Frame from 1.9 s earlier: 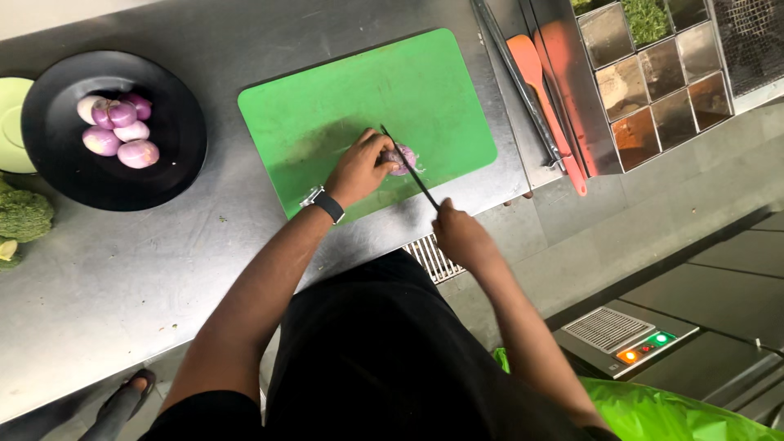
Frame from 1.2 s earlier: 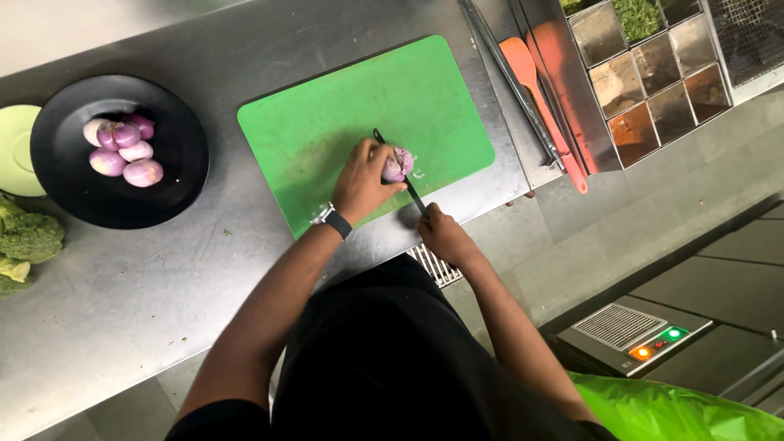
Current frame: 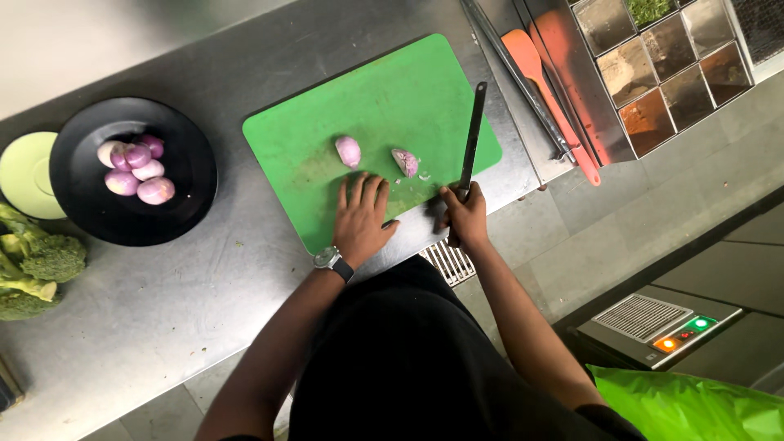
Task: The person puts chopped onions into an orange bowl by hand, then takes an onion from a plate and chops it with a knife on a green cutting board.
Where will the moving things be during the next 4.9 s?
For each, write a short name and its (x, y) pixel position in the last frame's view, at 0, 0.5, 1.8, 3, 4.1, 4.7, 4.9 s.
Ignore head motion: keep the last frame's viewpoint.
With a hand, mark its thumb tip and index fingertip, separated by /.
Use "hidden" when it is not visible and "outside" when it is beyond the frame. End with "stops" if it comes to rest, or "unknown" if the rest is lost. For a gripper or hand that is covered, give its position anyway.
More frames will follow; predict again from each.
black-handled knife: (470, 153) (469, 131) (425, 149) (411, 141) (408, 142) (407, 146) (422, 160)
peeled red onion half: (405, 162) (405, 162) (417, 132) (422, 150) stops
green cutting board: (372, 142) (368, 126) (358, 103) stops
left hand: (396, 224)/(384, 183) (387, 209)/(380, 164) (398, 155)/(399, 114) (406, 155)/(408, 144) (408, 150)/(405, 140) stops
right hand: (443, 190)/(454, 196) (439, 169)/(451, 170) (444, 189)/(450, 185) (425, 185)/(436, 180) (426, 186)/(436, 178) (425, 187)/(435, 182) (443, 201)/(454, 198)

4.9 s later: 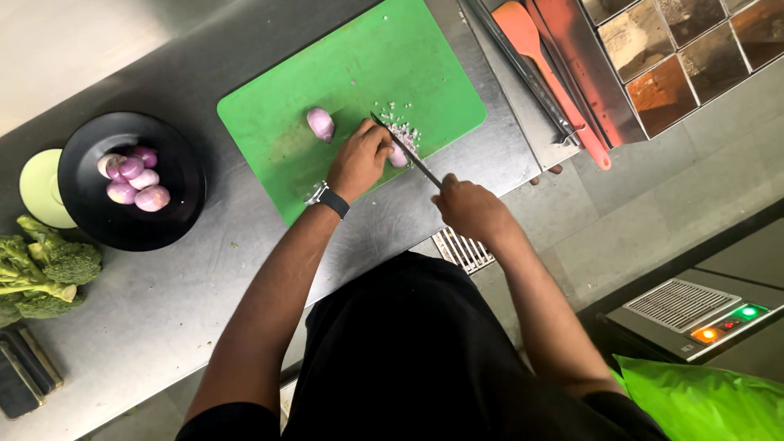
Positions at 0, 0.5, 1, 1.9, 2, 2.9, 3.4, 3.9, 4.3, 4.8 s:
black-handled knife: (415, 159) (397, 147) (404, 151) (392, 141) (399, 147) (389, 142) (388, 135) stops
peeled red onion half: (397, 153) (397, 153) (397, 153) (395, 151) (395, 151) (388, 149) (386, 148) (388, 151) (377, 139) (386, 143)
left hand: (391, 151)/(386, 144) (392, 147)/(385, 143) (390, 147)/(384, 144) (389, 145)/(386, 143) (388, 145)/(384, 144) (385, 144)/(383, 141) (385, 140)/(383, 140) (386, 152)/(391, 137) (375, 143)/(374, 140) (381, 137)/(386, 135)
right hand: (439, 200)/(454, 195) (417, 185)/(428, 179) (428, 192)/(441, 186) (412, 187)/(423, 179) (420, 186)/(433, 182) (408, 187)/(419, 185) (409, 179)/(421, 178) (419, 185)/(430, 175) (417, 175)/(431, 171) (415, 178)/(424, 170)

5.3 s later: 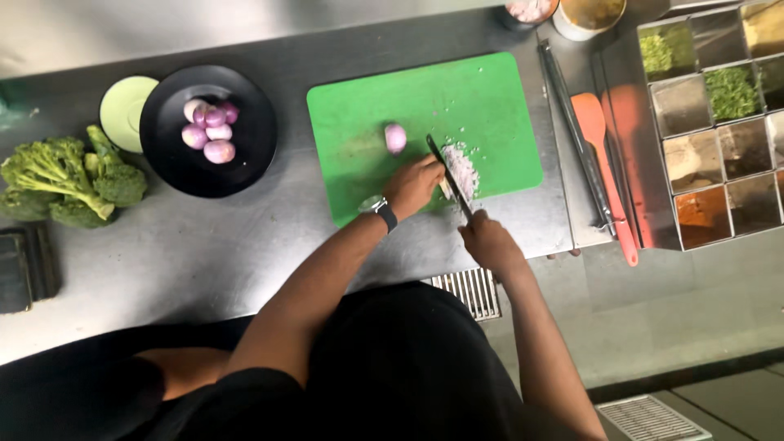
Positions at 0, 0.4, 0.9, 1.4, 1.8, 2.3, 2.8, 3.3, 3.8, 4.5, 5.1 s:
black-handled knife: (453, 185) (447, 181) (447, 174) (465, 158) (465, 177) (463, 187) (454, 179) (459, 187) (458, 188) (452, 188) (445, 183)
peeled red onion half: (443, 181) (447, 177) (445, 179) (452, 175) stops
right hand: (462, 225)/(475, 222) (455, 224)/(467, 219) (455, 218)/(466, 216) (468, 202)/(482, 198) (473, 221)/(485, 217) (472, 228)/(488, 223) (464, 222)/(479, 214) (470, 230)/(484, 222) (469, 230)/(480, 222) (463, 230)/(476, 224) (455, 225)/(467, 218)

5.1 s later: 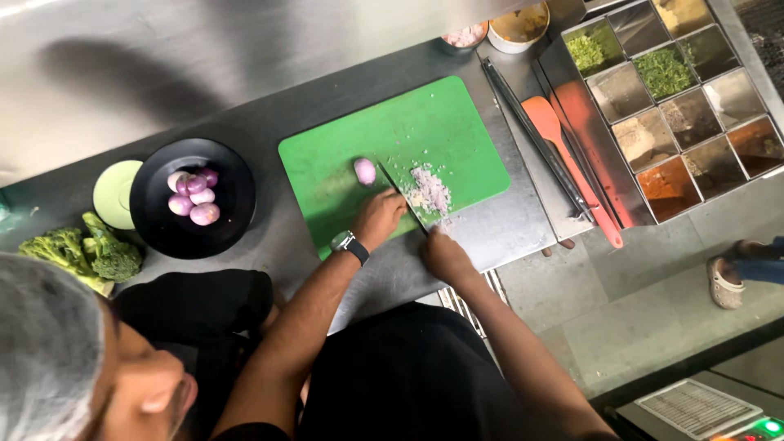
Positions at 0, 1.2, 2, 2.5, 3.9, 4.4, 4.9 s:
black-handled knife: (410, 208) (419, 209) (407, 203) (425, 222) (407, 213) (417, 219) (404, 206)
peeled red onion half: (407, 205) (424, 195) (424, 195) (424, 195) hidden hidden hidden
peeled red onion half: (364, 170) (391, 204) (402, 213) stops
left hand: (403, 207)/(401, 207) (401, 210)/(385, 190) (403, 216)/(403, 207) stops
right hand: (428, 246)/(439, 236) (435, 242)/(445, 239) (428, 246)/(436, 240) (442, 261)/(455, 257) (428, 253)/(439, 251) (433, 256)/(448, 256) (423, 248)/(435, 243)

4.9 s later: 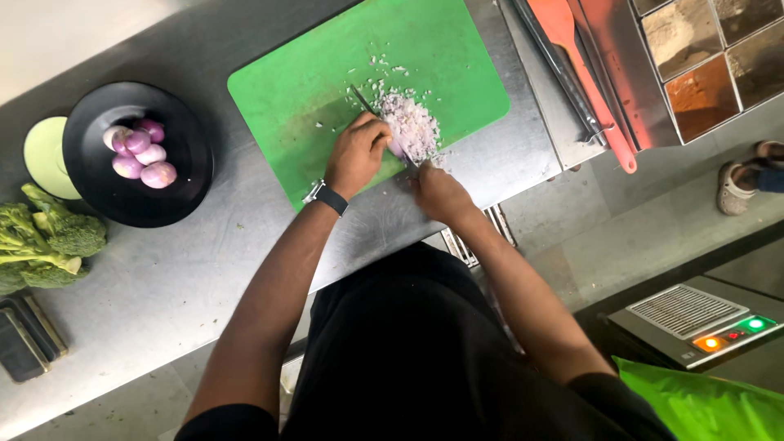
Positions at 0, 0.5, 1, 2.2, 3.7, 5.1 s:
black-handled knife: (392, 136) (408, 152) (389, 140) (400, 136) (399, 135) (427, 126)
right hand: (417, 184)/(429, 176) (426, 190)/(443, 186) (408, 182)/(422, 177) (425, 184)/(441, 166) (420, 179)/(435, 171) (432, 179)/(447, 184)

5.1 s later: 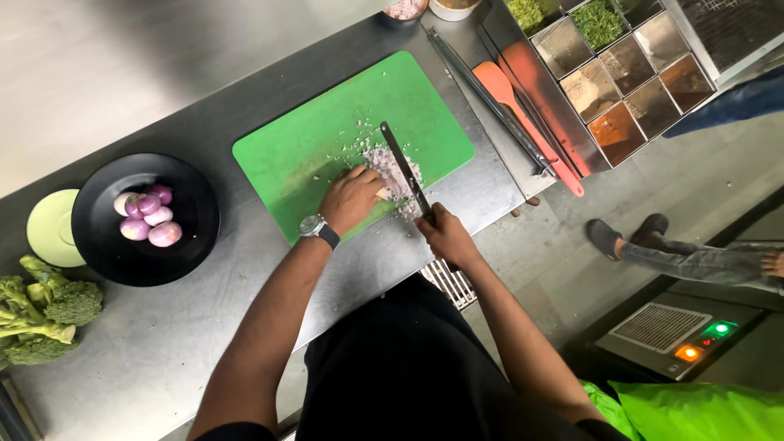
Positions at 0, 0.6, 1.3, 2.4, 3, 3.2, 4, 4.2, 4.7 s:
black-handled knife: (408, 175) (399, 190) (401, 190) (384, 184) (391, 199) (386, 182) (392, 198) (388, 194) (383, 193)
left hand: (378, 199)/(384, 187) (380, 202)/(382, 190) (378, 201)/(380, 191) (383, 198)/(377, 193) (370, 196)/(368, 187) (380, 192)/(378, 184) (376, 199)/(373, 193) stops
right hand: (417, 220)/(429, 224) (418, 225)/(433, 218) (426, 228)/(439, 218) (406, 225)/(417, 216) (410, 233)/(422, 218) (408, 222)/(419, 209) (409, 233)/(422, 216) (410, 231)/(424, 222) (401, 231)/(414, 220)

